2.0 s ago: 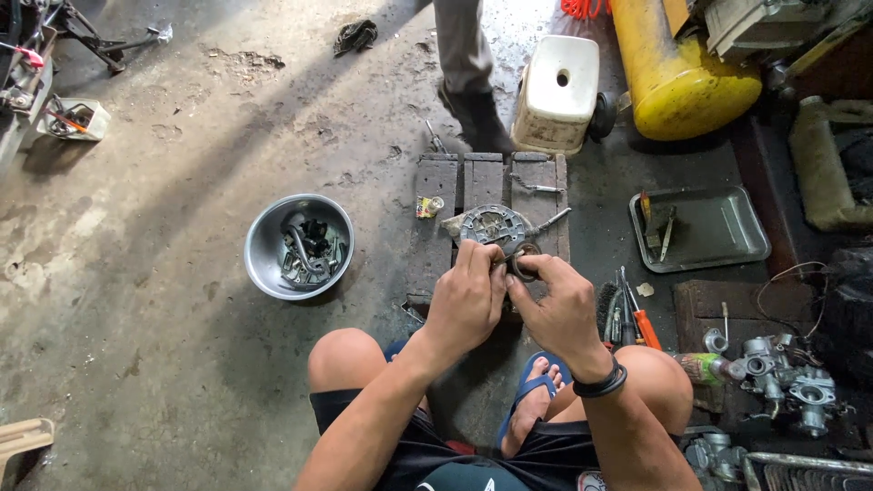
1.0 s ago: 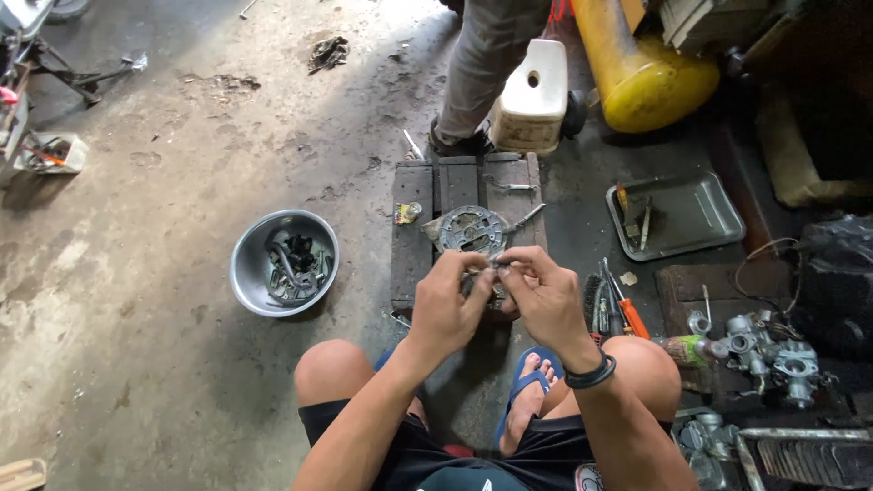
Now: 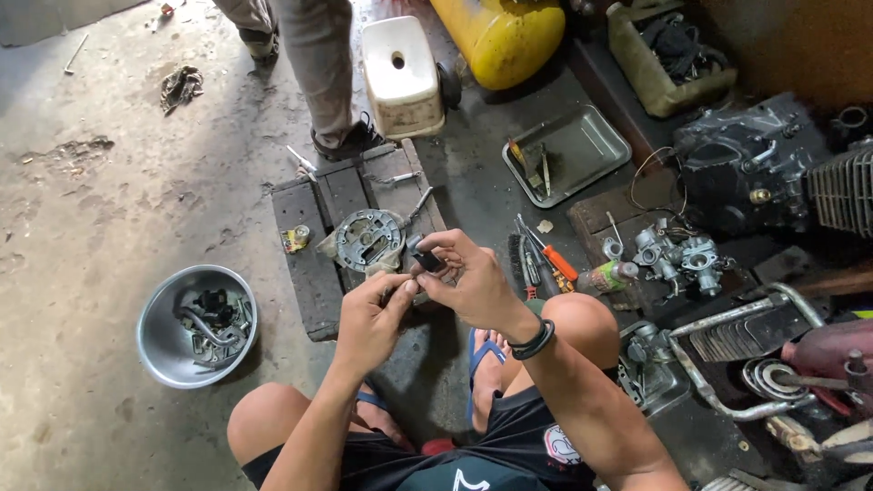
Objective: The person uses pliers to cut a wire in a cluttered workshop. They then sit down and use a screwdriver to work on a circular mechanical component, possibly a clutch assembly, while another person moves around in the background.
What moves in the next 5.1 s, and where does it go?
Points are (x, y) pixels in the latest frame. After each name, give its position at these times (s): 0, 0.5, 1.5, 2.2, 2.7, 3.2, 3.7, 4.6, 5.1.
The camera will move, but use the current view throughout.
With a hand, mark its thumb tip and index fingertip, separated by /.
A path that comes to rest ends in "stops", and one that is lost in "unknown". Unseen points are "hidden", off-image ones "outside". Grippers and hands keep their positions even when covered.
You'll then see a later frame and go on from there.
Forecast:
roll of black electrical tape: (427, 258) (436, 256) (430, 254) (417, 255) (556, 190) (738, 239) (805, 275) (756, 251) (686, 214)
short thin wire: (411, 278) (414, 274) (413, 271) (410, 276) (415, 291) (421, 306) (492, 282) (397, 259) (332, 243)
left hand: (411, 284)/(420, 284) (409, 278)/(412, 271) (411, 276)/(410, 274) (414, 284)/(411, 287) (325, 262)/(349, 263) (404, 273)/(408, 264) (490, 262)/(492, 253) (467, 187)/(499, 181) (317, 242)/(328, 236)
right hand: (421, 277)/(423, 244) (430, 274)/(430, 242) (419, 277)/(425, 239) (419, 270)/(420, 241) (556, 198)/(580, 179) (749, 257)/(777, 242) (813, 291)/(825, 291) (758, 259)/(786, 254) (691, 230)/(718, 211)

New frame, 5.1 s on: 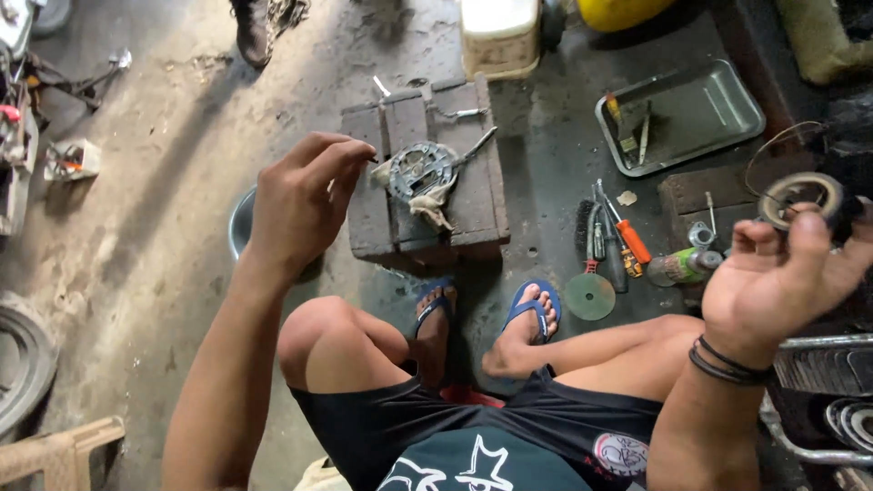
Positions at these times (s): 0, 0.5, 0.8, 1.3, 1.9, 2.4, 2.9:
roll of black electrical tape: (801, 202) (727, 183) (752, 196) outside (843, 334) outside outside
short thin wire: (374, 161) (293, 222) (302, 226) hidden hidden hidden (576, 8)
left hand: (359, 158)/(370, 154) (279, 223)/(289, 216) (285, 223)/(300, 222) (675, 146)/(709, 142) outside outside (555, 19)/(560, 18)
right hand: (800, 221)/(852, 205) (737, 203)/(728, 199) (764, 225)/(753, 206) (872, 315)/outside (815, 325)/(860, 330) outside (597, 10)/outside

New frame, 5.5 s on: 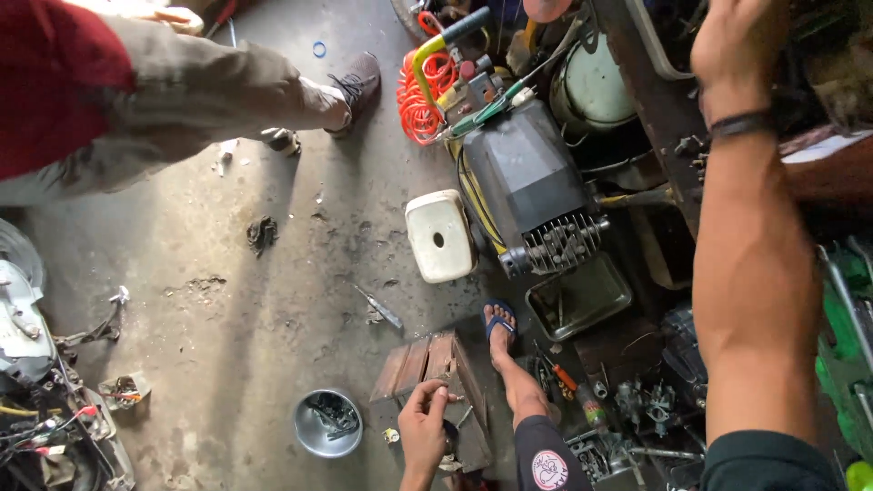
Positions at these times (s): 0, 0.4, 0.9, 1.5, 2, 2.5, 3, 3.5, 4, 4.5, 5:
thin dark wire piece: hidden (483, 435) outside (405, 468) outside outside outside outside outside outside outside
left hand: (442, 389)/(449, 388) outside outside (382, 479)/(380, 472) outside outside outside outside outside outside outside

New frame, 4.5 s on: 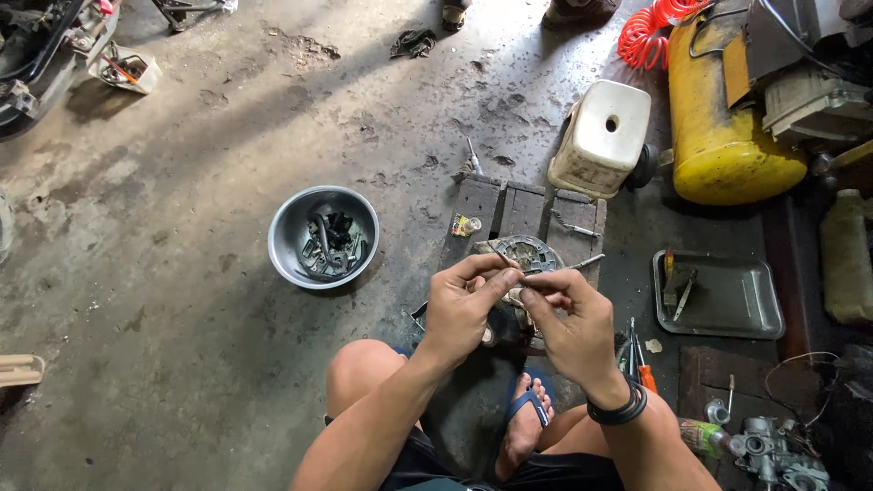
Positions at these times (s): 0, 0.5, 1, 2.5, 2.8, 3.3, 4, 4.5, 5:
roll of black electrical tape: (499, 326) (486, 319) (515, 307) (554, 279) (553, 280) (564, 294) (556, 283) stops
left hand: (519, 272)/(515, 259) (493, 253)/(489, 245) (510, 268)/(507, 263) (529, 280)/(530, 268) (526, 279)/(526, 271) (539, 297)/(537, 289) (537, 296)/(540, 286) (538, 298)/(545, 291) (542, 300)/(546, 291)
right hand: (526, 291)/(533, 280) (500, 331)/(500, 301) (498, 319)/(508, 298) (543, 300)/(555, 286) (541, 300)/(549, 288) (548, 296)/(558, 277) (561, 288)/(567, 279) (557, 291)/(561, 271) (556, 294)/(574, 272)

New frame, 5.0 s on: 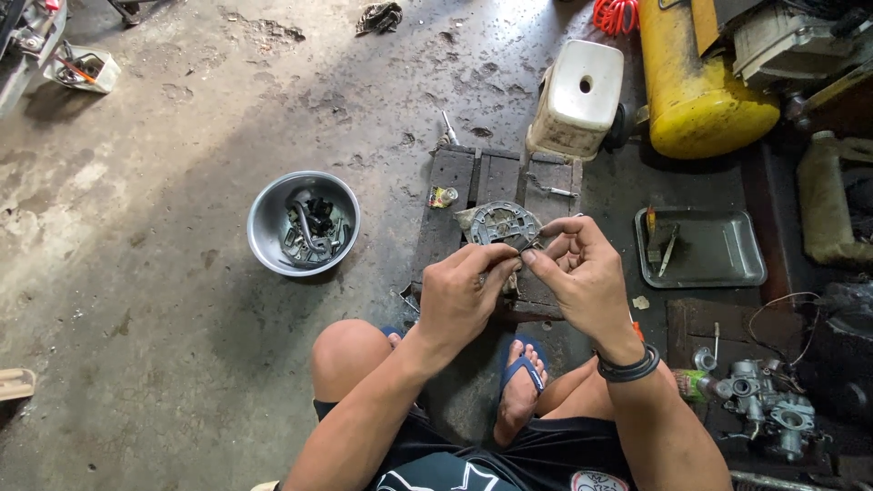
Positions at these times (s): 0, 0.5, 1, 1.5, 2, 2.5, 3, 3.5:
left hand: (515, 260)/(517, 250) (512, 261)/(519, 253) (504, 256)/(524, 246) (504, 255)/(516, 245) (510, 276)/(519, 265) (514, 280)/(518, 264) (502, 274)/(519, 261) (505, 267)/(509, 256)
right hand: (530, 254)/(546, 231) (535, 250)/(538, 234) (533, 252)/(539, 234) (531, 252)/(545, 230) (529, 275)/(533, 244) (533, 274)/(528, 260) (532, 266)/(529, 254) (531, 273)/(533, 247)

